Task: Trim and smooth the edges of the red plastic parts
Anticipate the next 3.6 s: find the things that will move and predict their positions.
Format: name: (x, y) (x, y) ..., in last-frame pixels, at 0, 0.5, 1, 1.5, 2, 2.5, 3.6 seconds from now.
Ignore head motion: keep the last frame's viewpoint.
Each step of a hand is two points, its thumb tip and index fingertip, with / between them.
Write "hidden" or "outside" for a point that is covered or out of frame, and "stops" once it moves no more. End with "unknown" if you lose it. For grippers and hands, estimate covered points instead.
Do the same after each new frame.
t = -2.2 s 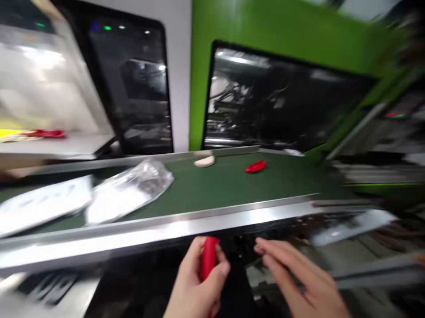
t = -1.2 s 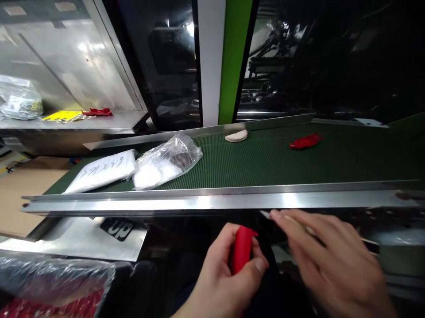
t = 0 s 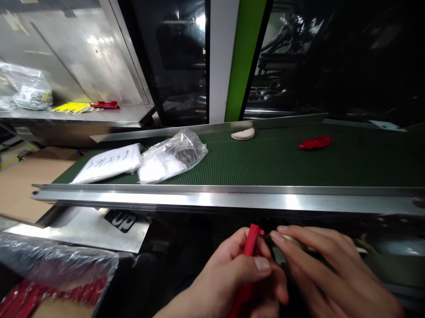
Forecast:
red plastic handle: (246, 269) (245, 271) (243, 279) (228, 149) (225, 156) (219, 163) (219, 163)
red plastic handle: (315, 143) (315, 143) (315, 143) (315, 143) (309, 126) (234, 220) (244, 267)
slim trimming knife: (309, 244) (315, 246) (310, 231) (322, 166) (328, 144) hidden hidden
left hand: (267, 266)/(263, 254) (255, 254)/(265, 256) (247, 265)/(255, 267) (232, 152)/(235, 145) (232, 148)/(231, 140) (245, 195)/(242, 191) (244, 246)/(247, 236)
right hand: (296, 257)/(273, 241) (293, 261)/(269, 241) (307, 239)/(297, 222) (321, 160)/(312, 153) (310, 140)/(305, 139) (289, 245)/(287, 204) (271, 237)/(257, 219)

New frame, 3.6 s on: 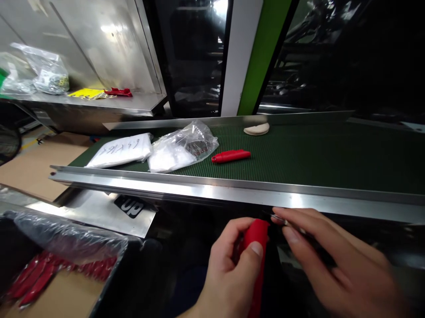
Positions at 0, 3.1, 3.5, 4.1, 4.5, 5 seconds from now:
red plastic handle: (256, 261) (215, 224) (216, 232) (221, 242) (226, 246) (224, 249)
cream half-round polishing pad: (256, 129) hidden (245, 215) (249, 212) (251, 215) (255, 211)
left hand: (258, 239)/(260, 230) (224, 200)/(226, 197) (228, 204)/(230, 199) (233, 212)/(234, 214) stops

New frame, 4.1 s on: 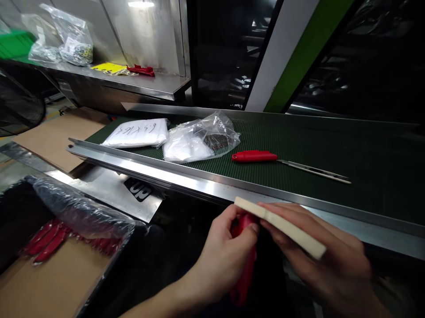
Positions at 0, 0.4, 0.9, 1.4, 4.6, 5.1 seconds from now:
red plastic handle: (254, 156) (254, 156) (254, 156) (254, 156) (254, 156) (220, 218)
red plastic handle: (246, 256) (252, 263) (249, 266) (245, 263) (151, 77) (151, 77)
cream half-round polishing pad: (280, 226) (283, 230) (288, 226) hidden (277, 141) (277, 141)
left hand: (259, 222)/(258, 223) (264, 223)/(260, 223) (263, 225)/(260, 222) (261, 230)/(256, 222) (241, 129)/(246, 110) (219, 226)/(236, 200)

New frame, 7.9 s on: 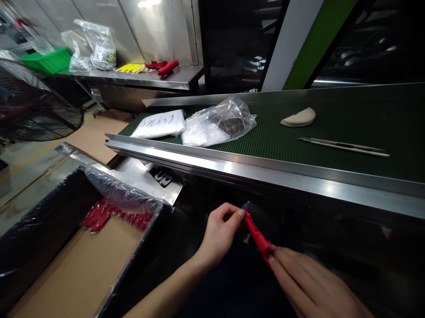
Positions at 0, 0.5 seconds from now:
red plastic handle: (260, 239) (256, 221)
small clear plastic sleeve: (251, 216) (228, 204)
left hand: (245, 210)/(245, 218) (226, 209)/(226, 212)
right hand: (299, 282)/(271, 265) (271, 242)/(272, 233)

